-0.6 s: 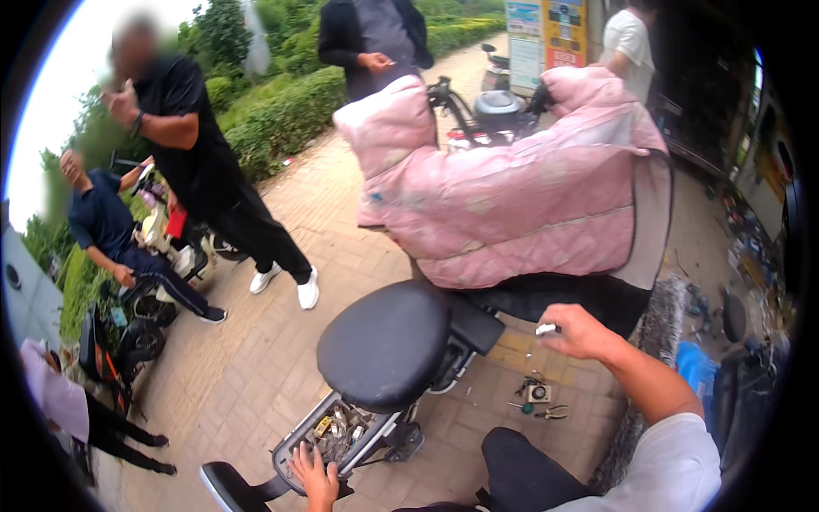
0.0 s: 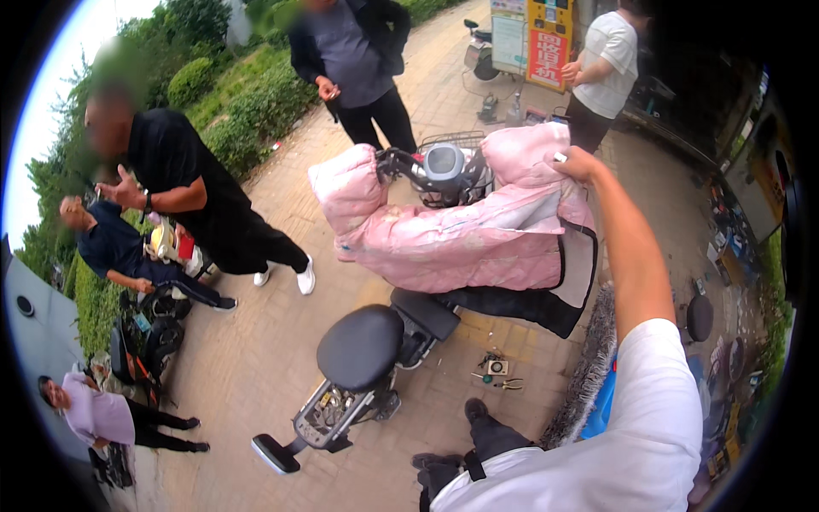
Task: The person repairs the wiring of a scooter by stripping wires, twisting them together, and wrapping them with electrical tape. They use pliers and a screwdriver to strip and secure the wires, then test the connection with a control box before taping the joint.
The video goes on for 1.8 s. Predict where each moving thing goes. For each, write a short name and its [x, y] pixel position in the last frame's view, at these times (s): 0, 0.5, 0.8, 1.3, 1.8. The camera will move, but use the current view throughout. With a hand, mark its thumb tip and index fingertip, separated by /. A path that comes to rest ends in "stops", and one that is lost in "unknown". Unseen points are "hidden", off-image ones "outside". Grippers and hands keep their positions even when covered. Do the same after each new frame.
small white and silver lighter-like object: [561, 157] [584, 166] [584, 188] [577, 191] [570, 162]
left hand: [373, 511]/[371, 511] outside outside [402, 493]/[401, 495] outside
right hand: [552, 166]/[558, 168] [572, 181]/[568, 179] [570, 201]/[572, 192] [566, 203]/[573, 189] [563, 181]/[562, 164]

